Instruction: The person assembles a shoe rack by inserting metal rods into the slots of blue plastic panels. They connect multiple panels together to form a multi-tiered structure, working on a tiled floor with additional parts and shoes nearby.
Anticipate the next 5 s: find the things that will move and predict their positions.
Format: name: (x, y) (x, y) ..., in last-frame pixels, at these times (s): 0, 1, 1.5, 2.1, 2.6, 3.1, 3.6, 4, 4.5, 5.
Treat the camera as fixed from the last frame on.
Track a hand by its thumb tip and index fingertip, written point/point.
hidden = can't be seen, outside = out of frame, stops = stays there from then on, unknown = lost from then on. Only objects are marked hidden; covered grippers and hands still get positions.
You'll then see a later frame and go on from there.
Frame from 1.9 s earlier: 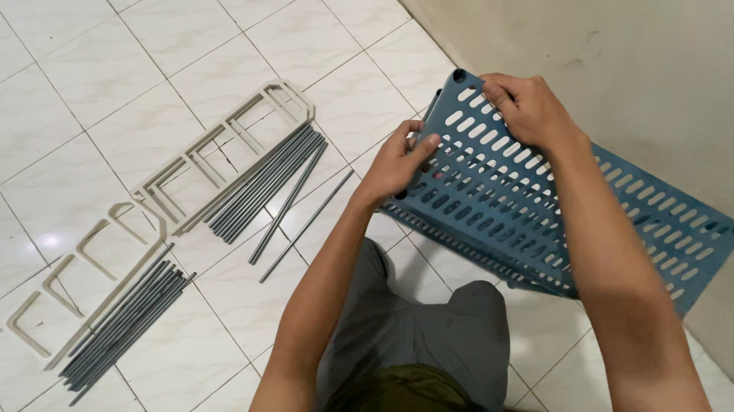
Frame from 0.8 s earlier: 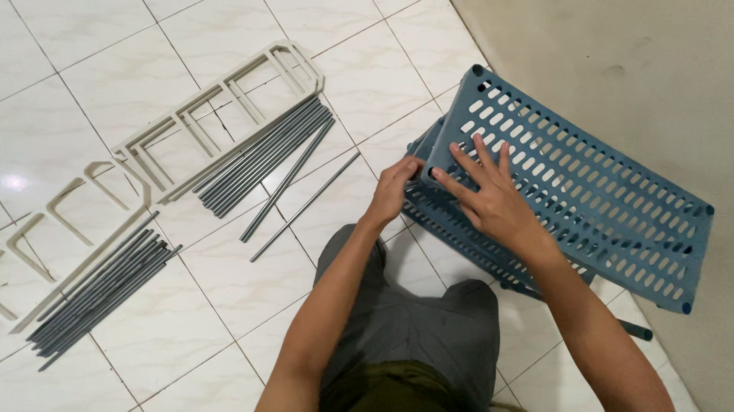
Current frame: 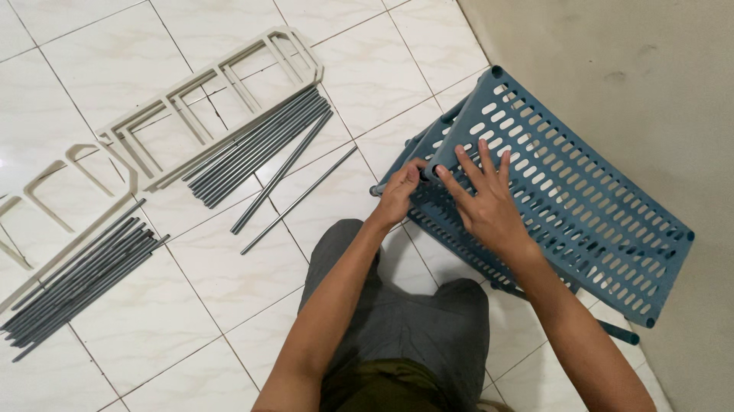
blue plastic shoe rack: (545, 204) (541, 201) (532, 198) (539, 188) (531, 189) (521, 202) (507, 225) (506, 236) (507, 231) (496, 228)
left hand: (415, 165)/(432, 174) (422, 161)/(431, 168) (437, 165)/(430, 172) (466, 72)/(473, 64) (469, 83)/(481, 107) (464, 103)/(479, 95) (435, 141)/(455, 142) (439, 159)/(448, 163) (446, 157)/(452, 155) (432, 149)/(443, 154)
right hand: (456, 197)/(436, 170) (458, 200)/(435, 175) (453, 200)/(448, 169) (489, 72)/(493, 59) (475, 88)/(478, 78) (466, 132)/(473, 119) (446, 172)/(453, 153) (449, 170)/(457, 157) (449, 167)/(455, 158) (446, 162)/(450, 161)

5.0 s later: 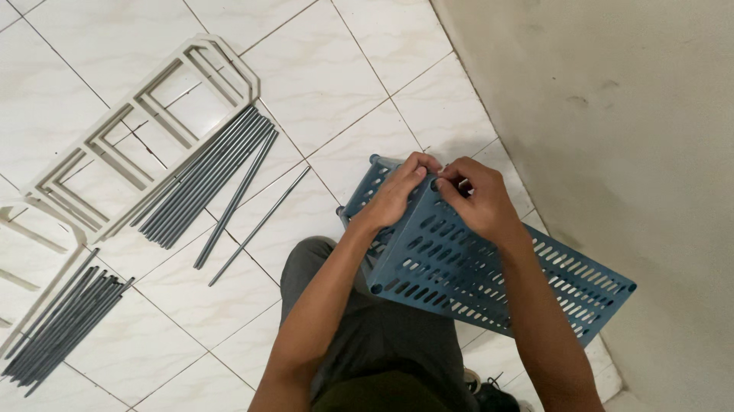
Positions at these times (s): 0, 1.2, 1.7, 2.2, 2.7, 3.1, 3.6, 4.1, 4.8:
blue plastic shoe rack: (489, 262) (487, 261) (475, 253) (457, 254) (459, 254) (480, 261) (594, 376) (574, 343) (541, 305)
left hand: (423, 163)/(436, 163) (419, 181)/(418, 180) (408, 181)/(409, 180) (397, 190)/(399, 185) (403, 192)/(404, 189) (407, 187)/(415, 178) (549, 354)/(570, 333) (525, 352)/(552, 358) (515, 382)/(519, 376)
right hand: (439, 184)/(443, 182) (436, 185)/(442, 185) (423, 186)/(431, 187) (415, 191)/(422, 189) (416, 191)/(423, 192) (423, 186)/(430, 185) (550, 323)/(570, 304) (570, 409)/(604, 404) (556, 373)/(579, 369)

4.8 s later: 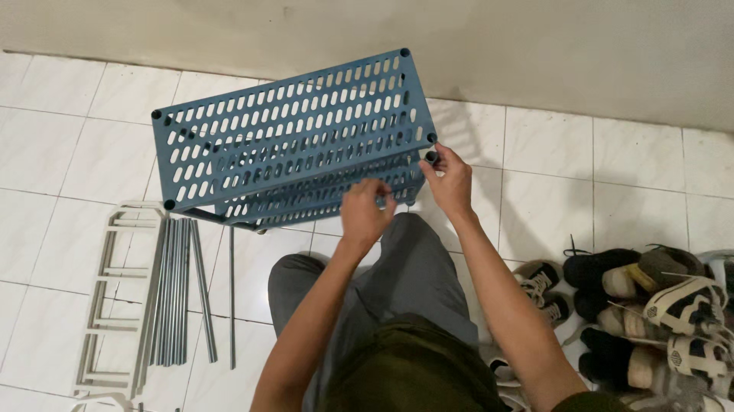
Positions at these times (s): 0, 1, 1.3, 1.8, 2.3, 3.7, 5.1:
blue plastic shoe rack: (296, 142) (295, 139) (297, 138) (301, 134) (293, 133) (291, 185) (317, 160)
left hand: (389, 197)/(385, 191) (408, 158)/(410, 159) (413, 161)/(411, 159) (415, 159)/(412, 161) (426, 151)/(421, 157) (434, 100)/(422, 102) (352, 181)/(338, 158)
right hand: (422, 162)/(436, 142) (426, 168)/(431, 161) (428, 167)/(433, 159) (428, 166)/(433, 160) (421, 168)/(428, 162) (406, 128)/(403, 126) (424, 163)/(446, 123)

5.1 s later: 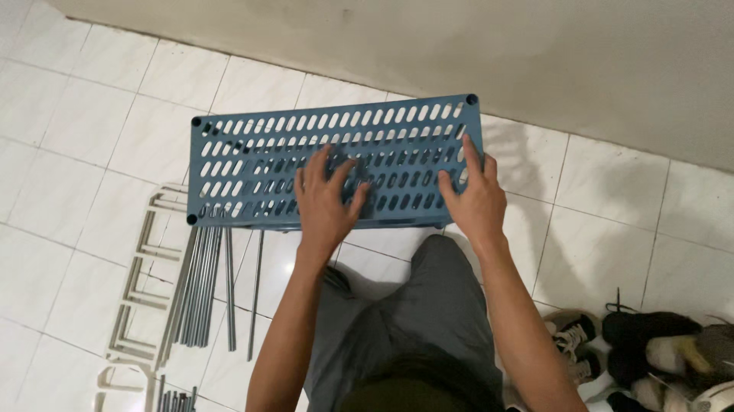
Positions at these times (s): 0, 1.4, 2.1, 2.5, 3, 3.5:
blue plastic shoe rack: (335, 164) (435, 107) (438, 104) (428, 116) stops
left hand: (363, 187)/(351, 162) (337, 118)/(280, 100) (341, 118)/(299, 84) (426, 155)/(429, 120) (420, 158)/(430, 131) (352, 196)/(347, 161)
right hand: (441, 175)/(468, 135) (543, 128)/(573, 102) (544, 120)/(572, 95) (433, 164)/(439, 128) (429, 160)/(432, 131) (387, 185)/(384, 152)

